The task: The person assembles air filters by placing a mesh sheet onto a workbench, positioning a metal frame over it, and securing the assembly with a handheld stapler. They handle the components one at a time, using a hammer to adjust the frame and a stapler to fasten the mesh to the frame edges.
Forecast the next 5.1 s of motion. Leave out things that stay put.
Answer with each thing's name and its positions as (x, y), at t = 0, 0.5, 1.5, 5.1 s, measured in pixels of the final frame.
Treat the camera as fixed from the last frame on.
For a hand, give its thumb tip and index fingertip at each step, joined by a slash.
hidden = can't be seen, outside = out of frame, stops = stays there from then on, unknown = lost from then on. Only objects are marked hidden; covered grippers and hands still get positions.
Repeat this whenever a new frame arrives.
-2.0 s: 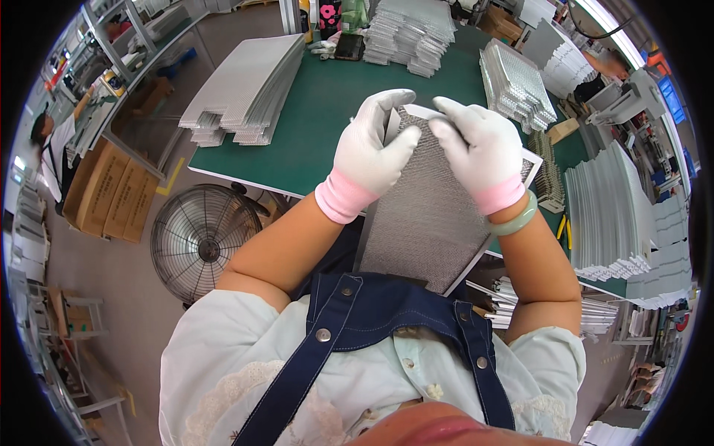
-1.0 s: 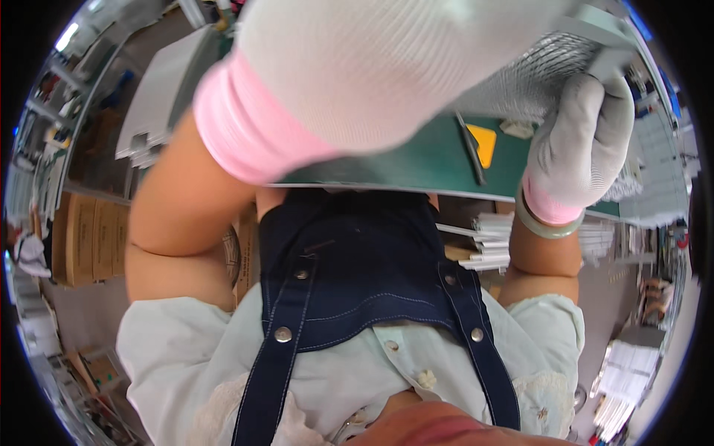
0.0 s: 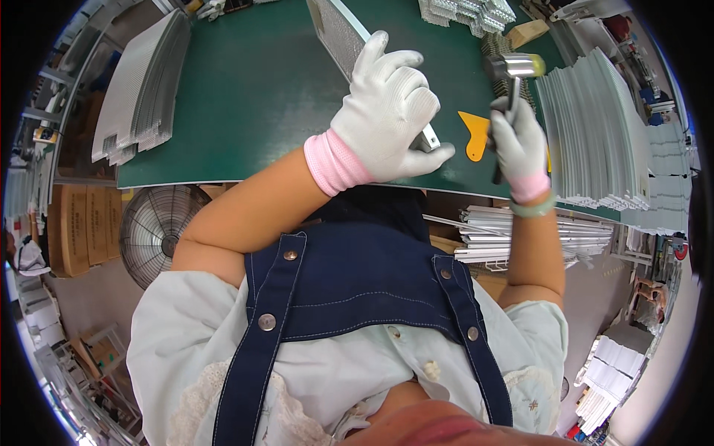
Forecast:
metal-framed mesh air filter: (355, 56) (359, 60) (346, 46) (370, 57)
yellow-tipped mallet with black handle: (510, 109) (509, 154) (452, 118) (452, 118)
left hand: (438, 148)/(426, 111) (444, 144)/(428, 112) (424, 150)/(412, 121) (466, 128)/(453, 105)
right hand: (493, 116)/(491, 112) (535, 146)/(519, 129) (549, 71)/(544, 62) unknown

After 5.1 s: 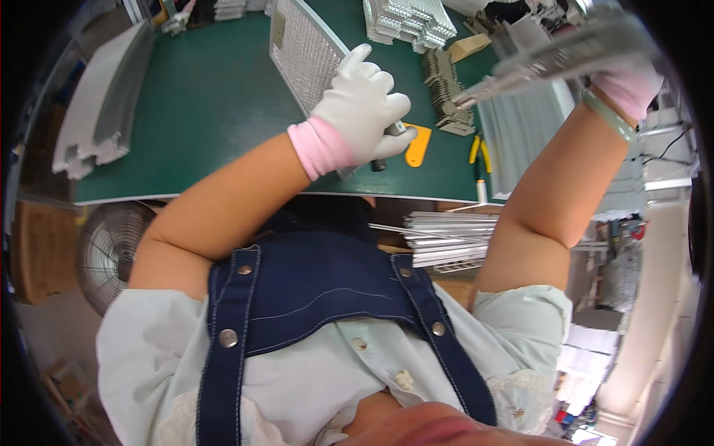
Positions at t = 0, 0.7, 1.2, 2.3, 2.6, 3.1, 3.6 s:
metal-framed mesh air filter: (316, 72) (316, 74) (330, 93) stops
gray and orange power fastening gun: hidden (616, 77) (497, 49) (386, 9) outside outside outside
green-handled screwdriver: (479, 169) (479, 169) (479, 169) (480, 166) (423, 160) (421, 143) (404, 206)
left hand: (401, 131)/(389, 112) (401, 132)/(380, 118) (437, 100)/(408, 105) (450, 20)/(441, 63) (435, 28)/(431, 42) (441, 22)/(421, 41) (447, 25)/(421, 40)

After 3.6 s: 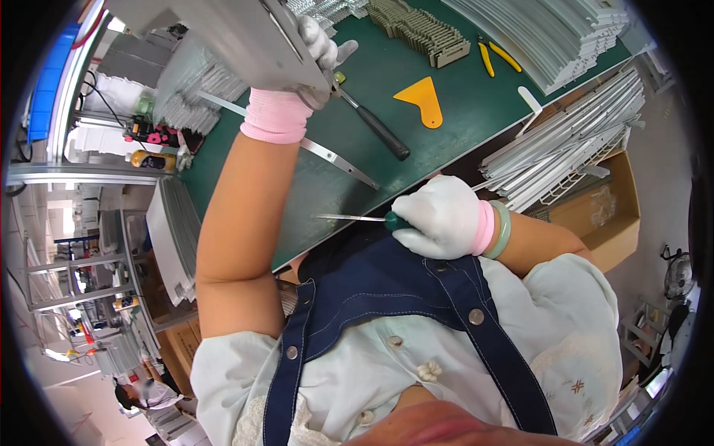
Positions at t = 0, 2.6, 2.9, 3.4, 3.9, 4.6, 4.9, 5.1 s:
metal-framed mesh air filter: (301, 143) (270, 134) (274, 132) (282, 127) (283, 128) (282, 167) (318, 197) (329, 184)
gray and orange power fastening gun: (240, 33) (223, 20) (239, 43) (285, 14) (260, 2) (268, 9) (247, 18) (288, 3)
green-handled screwdriver: (385, 220) (511, 81) (511, 81) (511, 81) (511, 81) (511, 81) hidden hidden
left hand: (282, 20)/(287, 52) (368, 139)/(348, 128) (368, 125)/(341, 104) (375, 119)/(347, 110) (375, 119)/(346, 110) (362, 185)/(349, 169) (345, 163)/(328, 149) (266, 171)/(249, 171)

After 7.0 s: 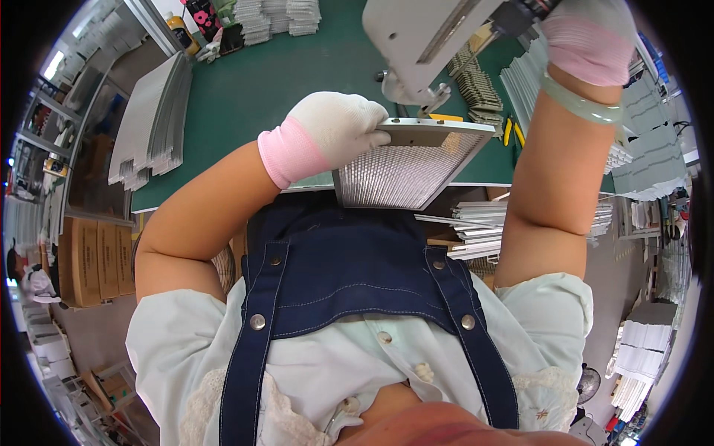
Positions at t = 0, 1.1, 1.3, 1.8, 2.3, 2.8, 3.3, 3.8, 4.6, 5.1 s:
metal-framed mesh air filter: (407, 162) (401, 164) (402, 161) (396, 162) (391, 159) (259, 119) (253, 101) (244, 95) (300, 134) (310, 115)
yellow-tipped mallet with black handle: (399, 108) (399, 108) (399, 108) (399, 108) (399, 108) (399, 108) (381, 38) (367, 21) (385, 79) (407, 84)
gray and orange power fastening gun: (446, 28) (409, 44) (420, 39) (427, 46) (375, 31) (482, 3) stops
left hand: (380, 141)/(371, 126) (388, 139)/(379, 121) (378, 138)/(395, 104) (386, 137)/(375, 123) (362, 135)/(351, 123) (152, 149)/(154, 134) (216, 156)/(216, 158) (214, 153)/(212, 148) (323, 207)/(330, 169) (276, 130)/(296, 134)

